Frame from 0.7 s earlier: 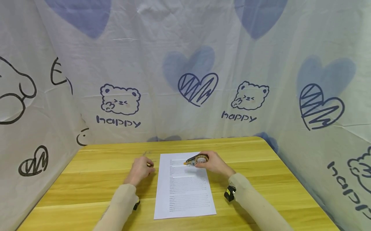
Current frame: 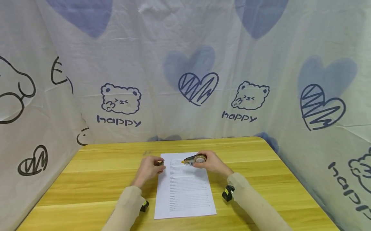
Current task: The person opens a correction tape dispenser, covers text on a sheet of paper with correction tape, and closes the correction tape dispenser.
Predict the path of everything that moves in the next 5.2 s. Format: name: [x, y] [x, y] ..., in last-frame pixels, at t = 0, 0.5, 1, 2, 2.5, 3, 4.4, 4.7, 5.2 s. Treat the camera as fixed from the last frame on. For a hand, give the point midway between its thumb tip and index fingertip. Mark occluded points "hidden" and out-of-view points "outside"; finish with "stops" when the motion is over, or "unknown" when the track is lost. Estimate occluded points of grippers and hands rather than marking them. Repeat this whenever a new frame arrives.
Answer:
correction tape dispenser: [195, 159] [193, 158] [192, 159] [191, 160] [191, 161] [190, 162] [173, 167] [171, 168] [159, 170]
small dark dispenser cap: [158, 163] [168, 162] [174, 161] [179, 162] [180, 162] [180, 162] [173, 152] [171, 152] [161, 155]
left hand: [165, 162] [174, 160] [180, 159] [182, 161] [183, 162] [181, 161] [174, 146] [175, 148] [166, 154]
right hand: [192, 159] [191, 158] [189, 159] [187, 161] [187, 162] [185, 162] [176, 162] [175, 163] [182, 162]

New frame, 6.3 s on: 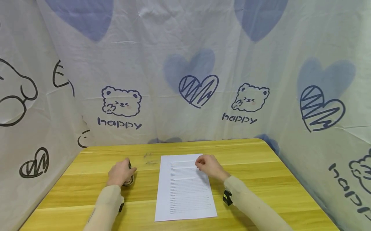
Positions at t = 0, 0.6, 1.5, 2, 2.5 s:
correction tape dispenser: [129, 177] [123, 179] [120, 180] [118, 181] hidden
small dark dispenser cap: [129, 165] [124, 167] [121, 168] [120, 169] hidden
left hand: [134, 163] [129, 168] [126, 169] [125, 169] unknown

